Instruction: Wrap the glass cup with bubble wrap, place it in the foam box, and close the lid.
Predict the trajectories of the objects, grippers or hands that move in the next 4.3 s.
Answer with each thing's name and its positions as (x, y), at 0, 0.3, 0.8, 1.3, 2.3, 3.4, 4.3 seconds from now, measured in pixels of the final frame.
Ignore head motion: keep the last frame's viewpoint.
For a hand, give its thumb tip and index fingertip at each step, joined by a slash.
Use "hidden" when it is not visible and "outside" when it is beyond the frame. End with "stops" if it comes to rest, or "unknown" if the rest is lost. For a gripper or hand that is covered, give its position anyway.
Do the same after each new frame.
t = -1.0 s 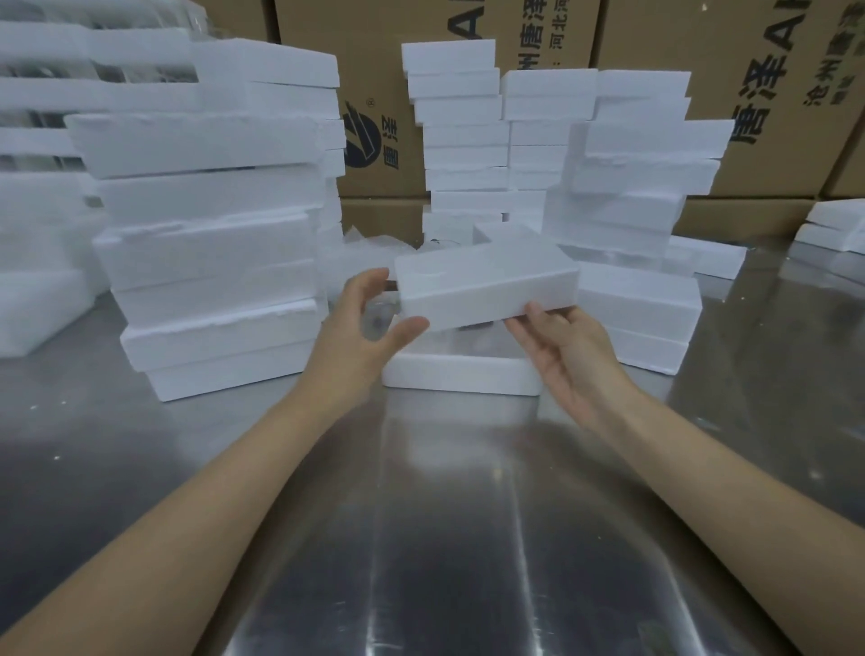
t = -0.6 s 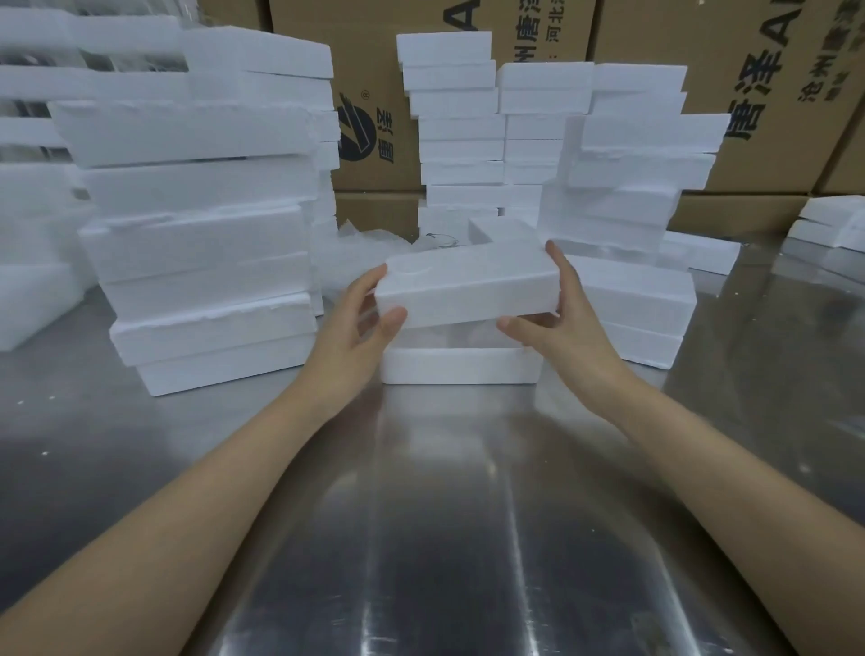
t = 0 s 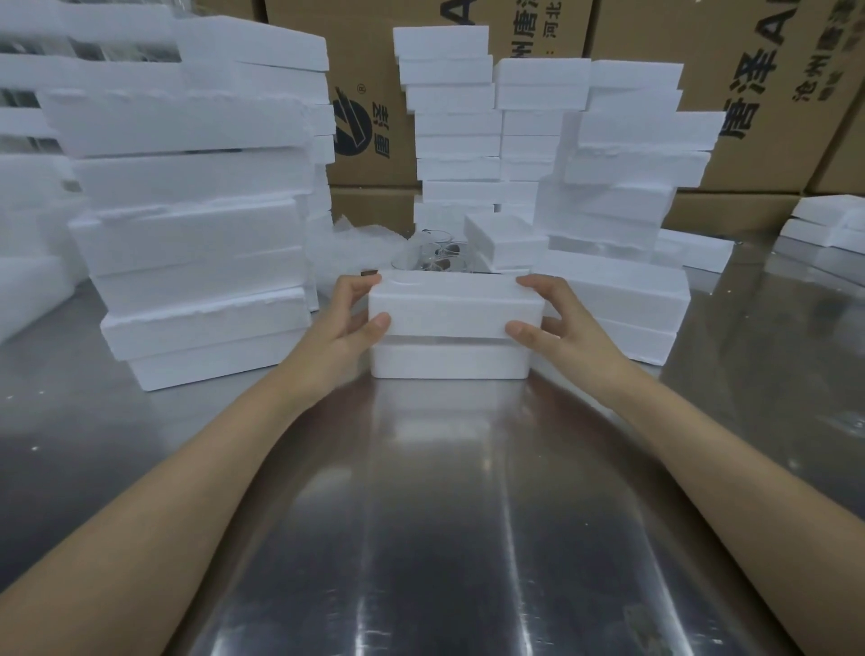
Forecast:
left hand: (387, 310)/(384, 283) (391, 297)/(378, 278) (389, 306)/(380, 285) (408, 328)/(396, 284) (396, 292)/(392, 270) (411, 329)/(389, 275) (414, 337)/(347, 271)
right hand: (507, 319)/(517, 281) (503, 330)/(512, 289) (501, 330)/(509, 291) (515, 309)/(516, 287) (503, 324)/(504, 293) (504, 340)/(513, 291) (511, 326)/(544, 261)

